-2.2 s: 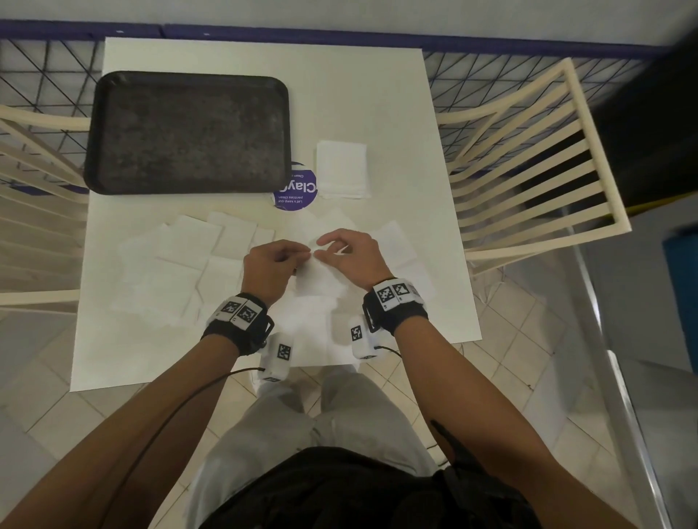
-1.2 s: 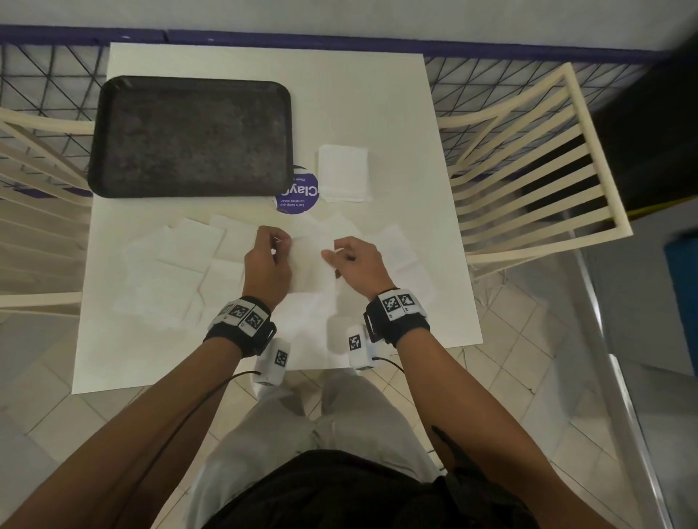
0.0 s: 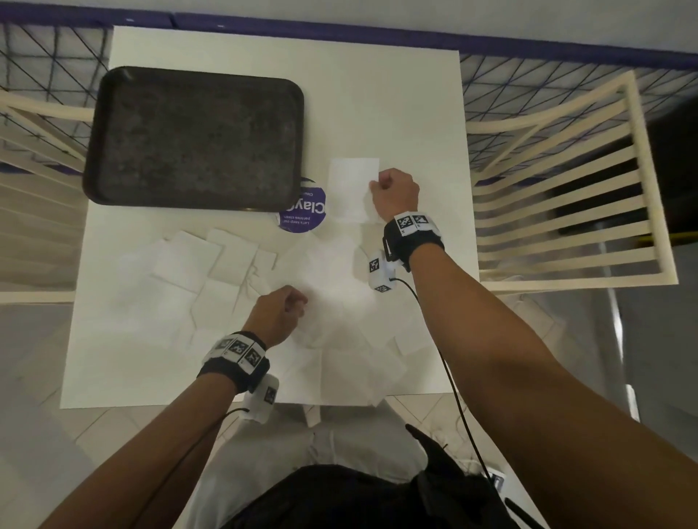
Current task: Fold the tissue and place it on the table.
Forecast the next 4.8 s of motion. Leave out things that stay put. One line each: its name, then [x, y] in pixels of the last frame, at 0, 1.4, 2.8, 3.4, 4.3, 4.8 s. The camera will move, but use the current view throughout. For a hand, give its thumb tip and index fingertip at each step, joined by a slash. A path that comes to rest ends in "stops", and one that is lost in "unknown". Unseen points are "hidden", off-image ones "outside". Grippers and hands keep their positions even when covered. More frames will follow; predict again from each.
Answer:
white paper tissue: hidden [351, 290] [319, 310] [306, 314] [302, 297] [344, 206]
left hand: [298, 304]/[305, 304] [324, 299]/[324, 292] [283, 287]/[296, 283] [297, 280]/[301, 282] [277, 263]/[281, 262] [301, 289]/[309, 291]
right hand: [377, 183]/[378, 182] [379, 281]/[381, 277] [344, 286]/[338, 274] [310, 283]/[312, 282] [327, 291]/[331, 288] [372, 206]/[372, 203]

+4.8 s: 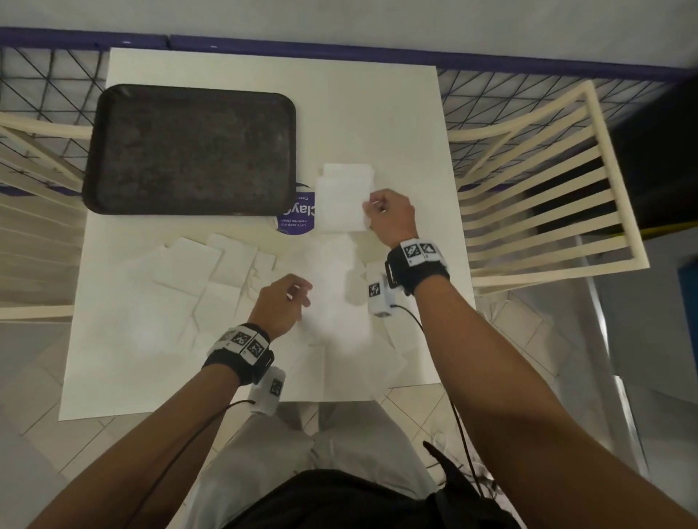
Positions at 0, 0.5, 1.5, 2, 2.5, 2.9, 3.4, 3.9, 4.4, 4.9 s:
white paper tissue: [341, 204] [347, 189] [347, 196] stops
white paper tissue: [399, 316] [399, 316] [394, 313] [369, 323] [334, 319] [327, 318] [325, 320] [326, 327] [317, 326] [316, 319]
left hand: [302, 287]/[310, 289] [308, 308]/[312, 303] [330, 305]/[330, 294] [341, 304]/[330, 297] [315, 296]/[309, 298] [304, 297]/[306, 290] [293, 301]/[305, 292] [305, 295]/[306, 293] [302, 295]/[301, 296] [293, 284]/[298, 285]
right hand: [366, 205]/[367, 202] [369, 186]/[370, 181] [391, 308]/[417, 296] [368, 291]/[381, 296] [352, 295]/[365, 303] [347, 300]/[353, 294] [359, 300]/[342, 295] [345, 293]/[340, 277] [329, 294]/[328, 295] [335, 287]/[335, 282]

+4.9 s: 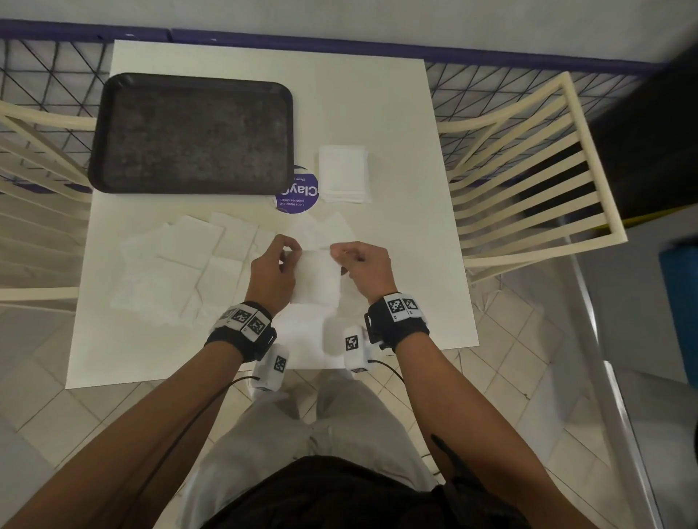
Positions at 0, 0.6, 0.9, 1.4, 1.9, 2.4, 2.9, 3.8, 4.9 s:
white paper tissue: [316, 277] [322, 225] [341, 168] stops
white paper tissue: hidden hidden hidden hidden hidden hidden [296, 291] [303, 271] [297, 253]
left hand: [293, 251]/[298, 252] [291, 245]/[296, 250] [286, 266]/[295, 267] [280, 266]/[289, 267] [274, 272]/[284, 271] [265, 294]/[272, 281] [267, 286]/[272, 275] [290, 239]/[284, 241] [277, 243]/[278, 242]
right hand: [333, 253]/[333, 250] [352, 224]/[349, 221] [369, 170]/[366, 167] [369, 170]/[366, 164] [357, 220]/[345, 214] [311, 272]/[326, 257] [329, 273]/[321, 271] [327, 270]/[324, 276] [312, 243]/[321, 252]

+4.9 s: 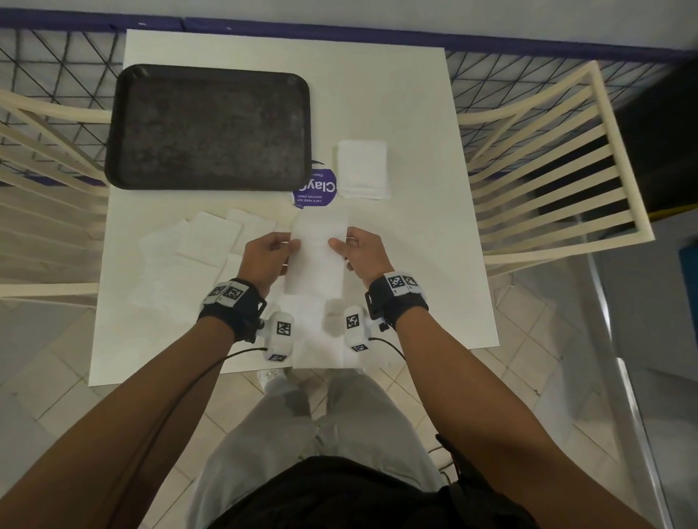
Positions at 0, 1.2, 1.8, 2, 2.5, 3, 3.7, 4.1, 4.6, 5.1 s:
white paper tissue: [317, 252] [312, 267] [311, 267] [310, 266] [308, 257] [317, 226] [363, 163] stops
left hand: [297, 242]/[298, 241] [285, 247]/[294, 244] [298, 243]/[300, 243] [296, 241]/[297, 241] [280, 233]/[282, 232] [283, 223]/[284, 221] [290, 251]/[298, 253] [294, 253]/[301, 254] [303, 277]/[304, 266] [298, 279]/[298, 271]
right hand: [332, 242]/[341, 251] [332, 251]/[327, 241] [307, 246]/[308, 242] [316, 244]/[314, 243] [328, 233]/[327, 232] [346, 221]/[342, 220] [392, 159]/[386, 159] [395, 165]/[394, 160] [339, 254]/[336, 252] [317, 302]/[318, 293]

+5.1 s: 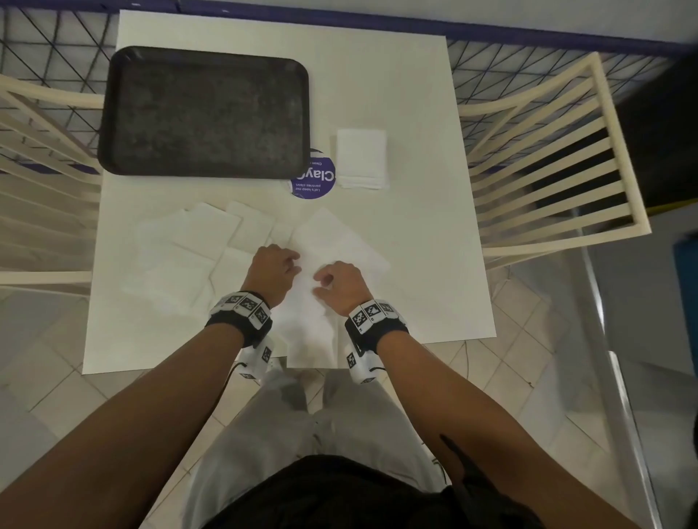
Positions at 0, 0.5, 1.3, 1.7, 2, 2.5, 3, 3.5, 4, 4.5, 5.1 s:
white paper tissue: [306, 289] [316, 275] [319, 240] [317, 226] [314, 229] [313, 247] [315, 251] [309, 252] [310, 247] [322, 216] [365, 148]
left hand: [296, 268]/[296, 260] [300, 254]/[298, 252] [301, 225]/[296, 224] [297, 226]/[295, 224] [290, 228]/[294, 225] [287, 221]/[292, 219] [292, 229]/[293, 227] [292, 225]/[292, 229] [286, 218]/[288, 219] [286, 203]/[288, 204] [304, 253]/[311, 257]
right hand: [315, 291]/[316, 282] [336, 271]/[334, 262] [339, 229]/[344, 235] [339, 224]/[340, 220] [338, 234]/[335, 226] [337, 231]/[334, 220] [331, 224]/[329, 215] [318, 224]/[322, 230] [329, 216]/[329, 216] [347, 214]/[347, 213] [388, 148]/[386, 147]

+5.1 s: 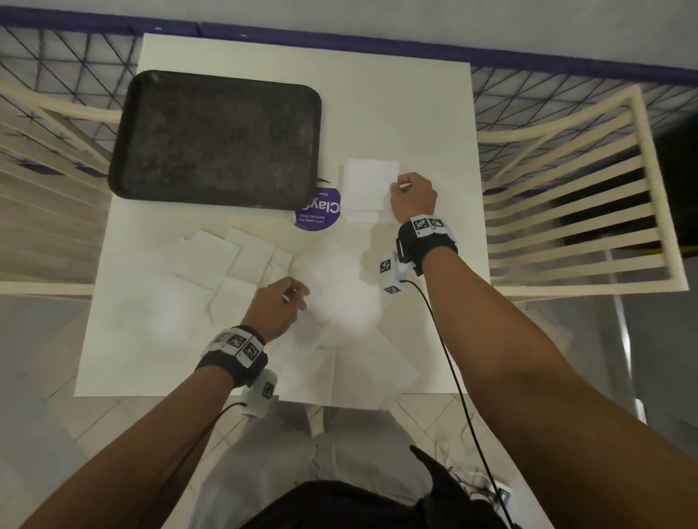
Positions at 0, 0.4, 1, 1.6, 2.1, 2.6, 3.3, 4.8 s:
white paper tissue: hidden hidden hidden [315, 355] [337, 336] [337, 301] [320, 284] [306, 310]
left hand: [300, 291]/[306, 295] [300, 294]/[306, 297] [311, 336]/[312, 330] [292, 337]/[302, 323] [290, 294]/[299, 295] [317, 290]/[307, 292] [300, 286]/[300, 281] [294, 280]/[296, 282]
right hand: [396, 186]/[394, 183] [390, 189]/[398, 183] [341, 311]/[338, 309] [331, 356]/[334, 354] [343, 314]/[349, 307] [353, 275]/[356, 262] [338, 274]/[349, 277] [303, 284]/[308, 288]

